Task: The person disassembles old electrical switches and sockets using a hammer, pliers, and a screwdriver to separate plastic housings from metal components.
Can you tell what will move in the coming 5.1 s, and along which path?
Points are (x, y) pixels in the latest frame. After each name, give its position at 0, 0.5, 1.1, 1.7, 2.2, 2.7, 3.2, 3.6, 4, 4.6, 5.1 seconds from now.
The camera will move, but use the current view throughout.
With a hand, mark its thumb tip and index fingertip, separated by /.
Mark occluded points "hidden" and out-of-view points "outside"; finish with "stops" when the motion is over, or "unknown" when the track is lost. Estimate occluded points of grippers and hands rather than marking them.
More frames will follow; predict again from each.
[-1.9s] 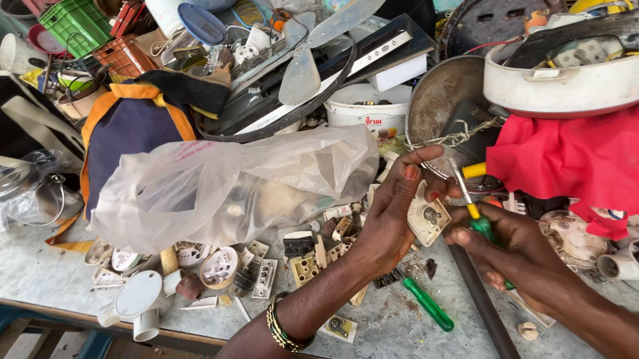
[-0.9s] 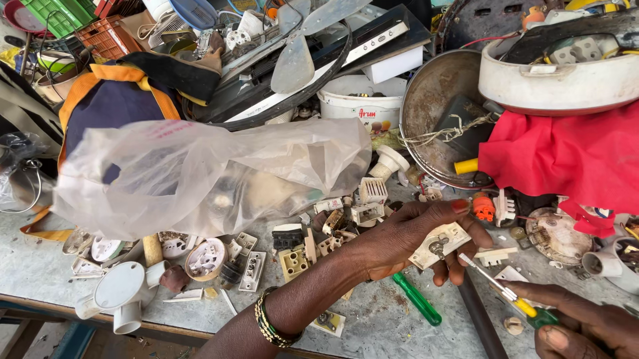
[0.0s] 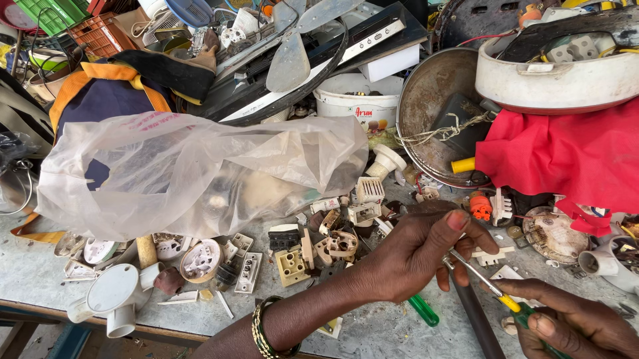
green screwdriver with yellow collar: (513, 305) (519, 307) (507, 285) (501, 274) (520, 266) (513, 283) (511, 281) (513, 279) (511, 281) (518, 301) (512, 297)
cream rectangular switch plate: (446, 258) hidden hidden hidden (431, 235) (435, 236) (437, 238) (436, 238) (437, 238) hidden hidden
left hand: (461, 215)/(491, 254) (457, 235)/(481, 248) (453, 225)/(467, 234) (448, 214)/(463, 227) (430, 189)/(467, 224) (443, 193)/(474, 230) (444, 194)/(475, 232) (441, 193)/(477, 231) (445, 195)/(479, 232) (458, 229)/(485, 241) (460, 225)/(481, 238)
right hand: (538, 317)/(505, 292) (535, 325)/(508, 290) (518, 293)/(500, 272) (505, 293)/(512, 270) (529, 291)/(512, 251) (535, 303)/(524, 275) (537, 297)/(524, 274) (540, 295)/(525, 273) (537, 296)/(524, 275) (545, 300)/(515, 294) (523, 313)/(509, 286)

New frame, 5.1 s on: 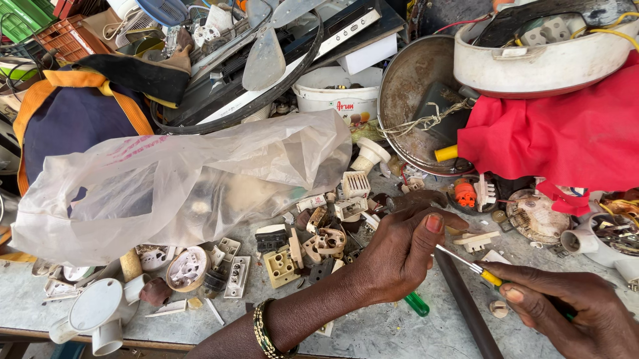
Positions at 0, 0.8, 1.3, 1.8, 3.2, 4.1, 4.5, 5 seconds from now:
green screwdriver with yellow collar: (496, 281) (483, 269) (481, 268) (476, 260) (473, 247) (455, 221) (461, 222) (461, 225)
left hand: (438, 216)/(462, 226) (429, 206)/(450, 222) (429, 209)/(448, 209) (427, 198)/(445, 212) (420, 193)/(439, 204) (403, 178)/(420, 187) (405, 181)/(426, 195) (410, 185)/(434, 198)
right hand: (508, 296)/(494, 271) (495, 294)/(486, 265) (488, 283)/(485, 261) (495, 283)/(487, 254) (479, 267)/(476, 236) (462, 232)/(463, 237) (470, 230)/(457, 216) (473, 229)/(476, 235)

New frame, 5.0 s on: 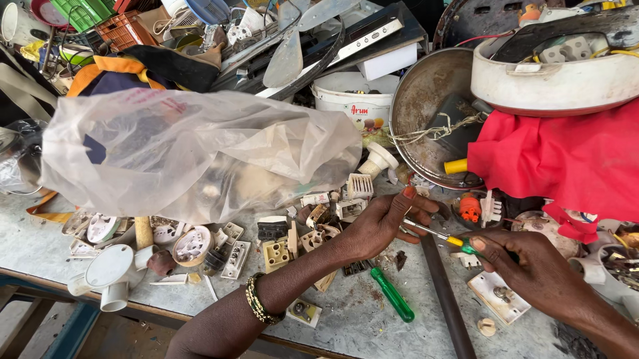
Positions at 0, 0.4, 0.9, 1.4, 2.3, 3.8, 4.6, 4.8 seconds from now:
green screwdriver with yellow collar: (459, 243) (454, 245) (462, 250) (459, 253) (468, 253) (457, 250) stops
left hand: (407, 194)/(433, 212) (406, 194)/(429, 208) (395, 176)/(434, 210) (401, 180)/(432, 212) (403, 181)/(433, 209) (407, 193)/(427, 210) (412, 198)/(428, 212) (411, 197)/(428, 212)
right hand: (470, 249)/(474, 255) (467, 253)/(462, 249) (477, 241)/(465, 268) (473, 245)/(461, 272) (486, 244)/(481, 265) (468, 258)/(462, 248) (468, 260)/(461, 260) (471, 262)/(459, 251)

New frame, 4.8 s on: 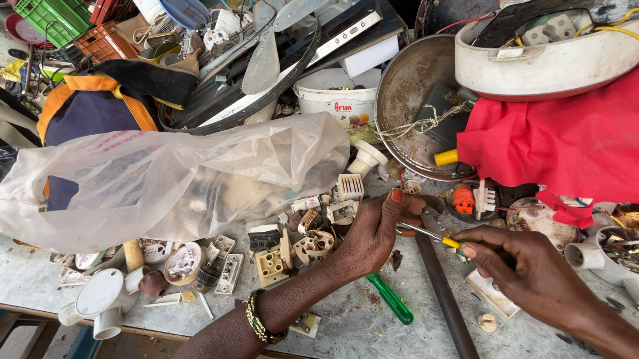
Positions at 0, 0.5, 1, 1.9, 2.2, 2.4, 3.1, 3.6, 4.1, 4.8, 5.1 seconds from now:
right hand: (469, 255)/(457, 244) (461, 261)/(466, 239) (470, 255)/(461, 240) (461, 253)/(458, 234) (455, 256)/(457, 232) (459, 252)/(454, 234) (462, 256)/(471, 248) (467, 257)/(465, 238) (466, 260)/(469, 252) (473, 247)/(477, 251) (464, 253)/(469, 232)

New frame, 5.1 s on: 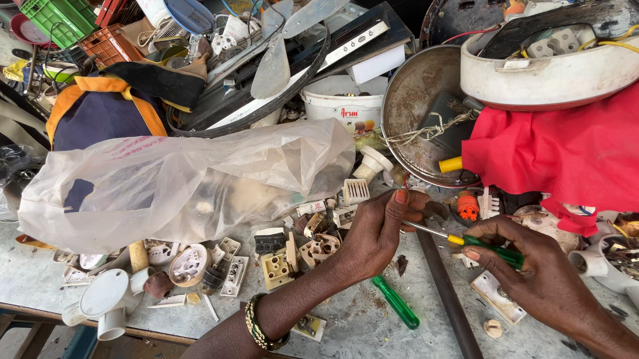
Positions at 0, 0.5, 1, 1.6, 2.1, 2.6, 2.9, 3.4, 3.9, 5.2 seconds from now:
green screwdriver with yellow collar: (460, 240) (463, 242) (482, 235) (437, 237) (432, 224) (420, 227) (411, 235) (447, 213) (431, 230) (458, 227)
cream rectangular switch plate: hidden hidden hidden hidden hidden hidden hidden (401, 228) (393, 220) (414, 222)
left hand: (403, 195)/(422, 200) (407, 196)/(422, 201) (412, 200)/(424, 203) (414, 205)/(430, 198) (404, 197)/(411, 195) (409, 199)/(427, 210) (402, 187)/(420, 206) (407, 191)/(425, 206) (384, 174)/(427, 192) (417, 213)/(423, 220)
right hand: (467, 256)/(470, 237) (468, 259)/(474, 231) (476, 246)/(487, 228) (425, 243)/(411, 222) (415, 233)/(418, 222) (401, 244)/(400, 228) (422, 242)/(409, 219) (419, 229)/(412, 219) (408, 244)/(410, 229) (426, 238)/(432, 225)

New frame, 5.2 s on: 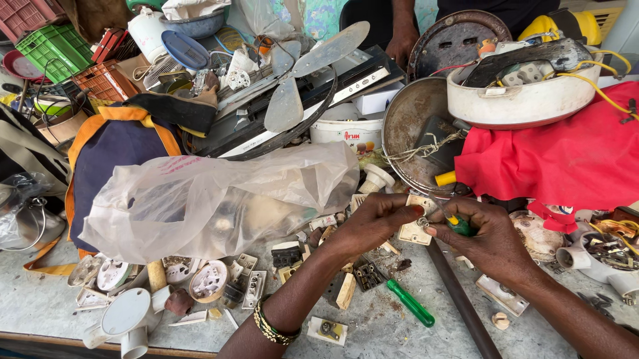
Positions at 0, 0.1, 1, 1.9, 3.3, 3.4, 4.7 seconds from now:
green screwdriver with yellow collar: (455, 221) (464, 219) (493, 220) (490, 215) (494, 225) (502, 221) (432, 208)
cream rectangular switch plate: (418, 220) (424, 215) (436, 225) (436, 231) (416, 262) stops
small white switch with metal terminals: (389, 247) (389, 247) (389, 247) (389, 247) (389, 247) (388, 244) (404, 237)
left hand: (420, 212)/(424, 220) (420, 211)/(428, 210) (420, 211)/(430, 213) (422, 208)/(432, 219) (386, 225)/(391, 220) (375, 242)/(382, 235) (416, 217)/(434, 220)
right hand: (429, 232)/(433, 223) (436, 228)/(440, 216) (452, 222)/(454, 229) (454, 226)/(444, 227) (498, 235)/(495, 223) (510, 228)/(500, 222) (429, 227)/(425, 205)

